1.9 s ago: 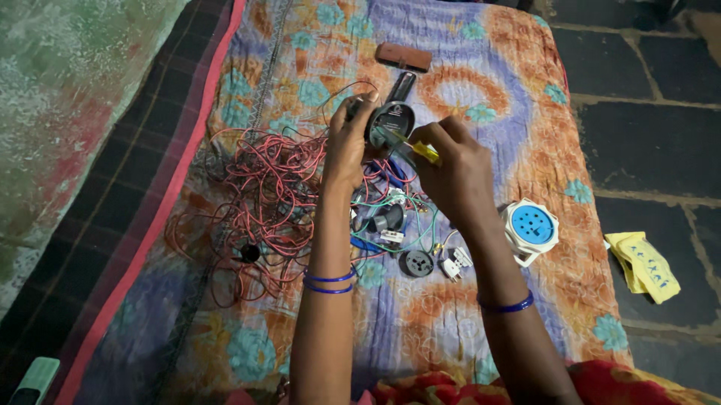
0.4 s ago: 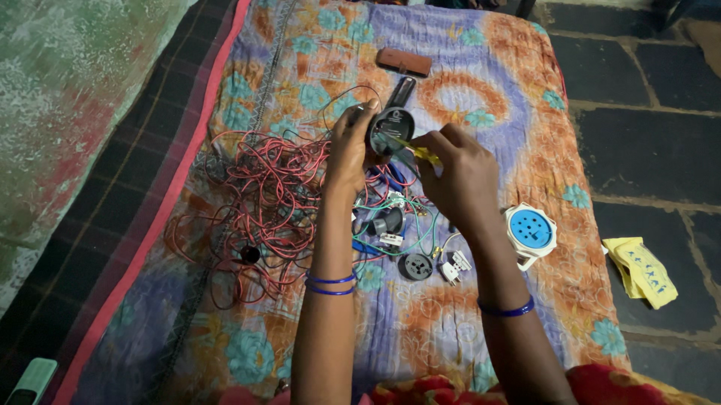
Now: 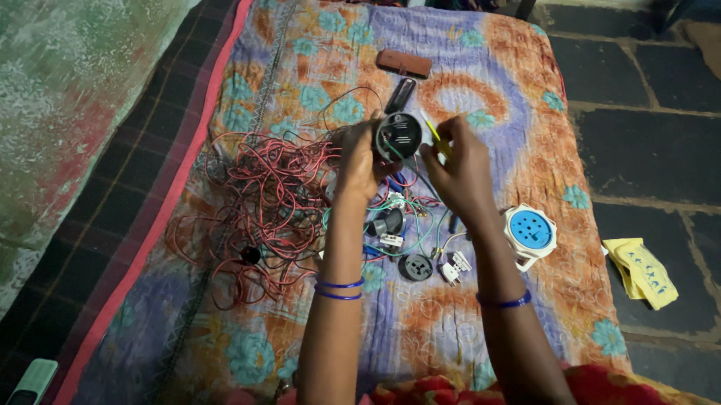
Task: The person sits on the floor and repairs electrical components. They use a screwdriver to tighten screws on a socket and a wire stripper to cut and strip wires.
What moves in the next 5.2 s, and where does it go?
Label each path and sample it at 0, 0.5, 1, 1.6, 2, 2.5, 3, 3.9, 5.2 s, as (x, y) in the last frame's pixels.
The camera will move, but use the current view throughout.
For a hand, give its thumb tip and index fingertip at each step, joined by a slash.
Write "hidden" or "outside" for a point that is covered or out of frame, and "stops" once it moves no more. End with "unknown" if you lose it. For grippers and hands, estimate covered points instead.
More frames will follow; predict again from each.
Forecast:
round dark lamp holder: (397, 136) (405, 139) (392, 131) (406, 146) (410, 153) (416, 154) (391, 150) (405, 176) (407, 150)
yellow screwdriver: (437, 137) (453, 147) (421, 159) (409, 174) (410, 175) (413, 169) (450, 172) (406, 166) (476, 155)
green wire: (415, 223) (418, 224) (331, 216) (333, 217) (333, 213) (336, 215) (347, 211) stops
left hand: (375, 113)/(386, 123) (379, 120)/(392, 125) (365, 124)/(374, 133) (377, 126)/(389, 134) (388, 143)/(399, 145) (392, 147)/(398, 154) (368, 147)/(384, 145) (394, 155)/(397, 163) (404, 156)/(396, 151)
right hand: (423, 146)/(439, 134) (429, 137)/(432, 133) (394, 165)/(406, 154) (410, 180)/(417, 173) (413, 183)/(419, 181) (418, 173)/(419, 168) (421, 186)/(425, 189) (410, 175)/(419, 174) (457, 153)/(457, 156)

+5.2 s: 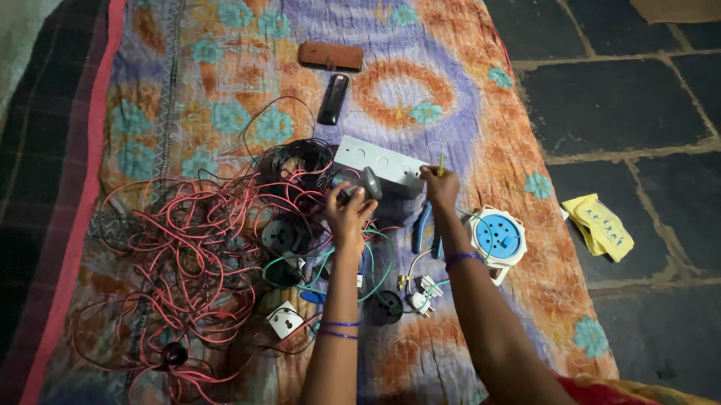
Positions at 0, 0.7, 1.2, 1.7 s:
round dark lamp holder: (363, 186) (399, 164) stops
yellow screwdriver: (440, 166) (410, 174) (403, 187) (432, 208)
green wire: (315, 270) (315, 270) (324, 257) (337, 242)
left hand: (360, 191)/(349, 184) (355, 193)/(352, 180) (295, 239)/(295, 237) (302, 240)/(301, 242)
right hand: (420, 167)/(420, 169) (395, 168)/(391, 173) (385, 195)/(386, 200) (420, 225)/(420, 222)

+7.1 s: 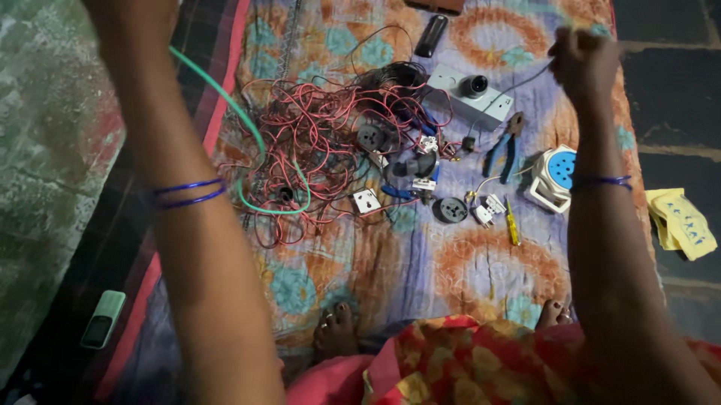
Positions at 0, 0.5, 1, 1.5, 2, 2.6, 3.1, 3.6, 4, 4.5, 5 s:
green wire: hidden hidden (344, 100) (349, 119) (362, 157) (318, 130) (375, 112) (418, 46) (392, 80) (402, 83) (412, 77)
small black round socket piece: (286, 195) (286, 195) (294, 178) (376, 126) (419, 94) (486, 89) (446, 76) outside (456, 103) (478, 94) (499, 64)
short dark wire with connector: (501, 96) (449, 127) hidden hidden hidden hidden hidden hidden hidden hidden hidden
right hand: (564, 29)/(556, 50) (467, 125)/(483, 128) (282, 202)/(278, 184) (387, 142)/(376, 127) (434, 92)/(420, 91) (508, 68)/(493, 71) (439, 60)/(435, 74) outside (466, 64)/(437, 80) (470, 53)/(467, 84) (530, 48)/(509, 41)

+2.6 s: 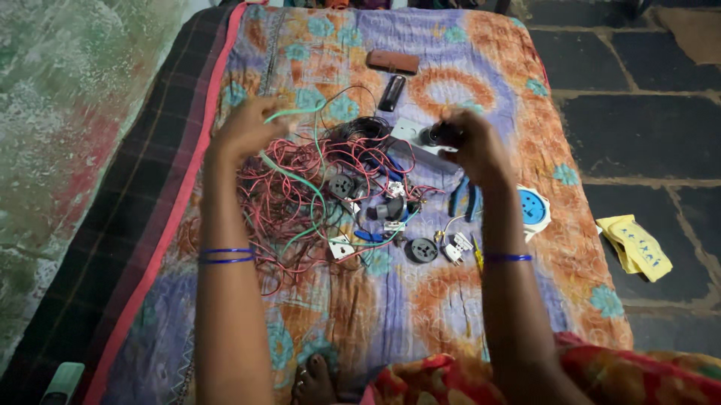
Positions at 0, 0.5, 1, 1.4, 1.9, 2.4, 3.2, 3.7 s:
green wire: (295, 178) (345, 160) (381, 101) (360, 131) (368, 134) (372, 129) (410, 111) (415, 112)
small black round socket piece: (444, 134) (406, 126) (472, 56) (418, 148) (434, 140) (449, 114) (454, 114) (446, 112)
left hand: (295, 120)/(288, 105) (357, 8)/outside (409, 144)/(418, 115) (323, 58)/(315, 46) (355, 96)/(344, 109) (386, 101)/(379, 88) (411, 112)/(410, 104) (422, 114)/(419, 97)
right hand: (460, 116)/(448, 119) (397, 113)/(396, 125) (484, 16)/(480, 32) (422, 115)/(399, 129) (422, 106)/(423, 132) (472, 100)/(454, 96) (469, 116)/(464, 97) (462, 118)/(464, 94)

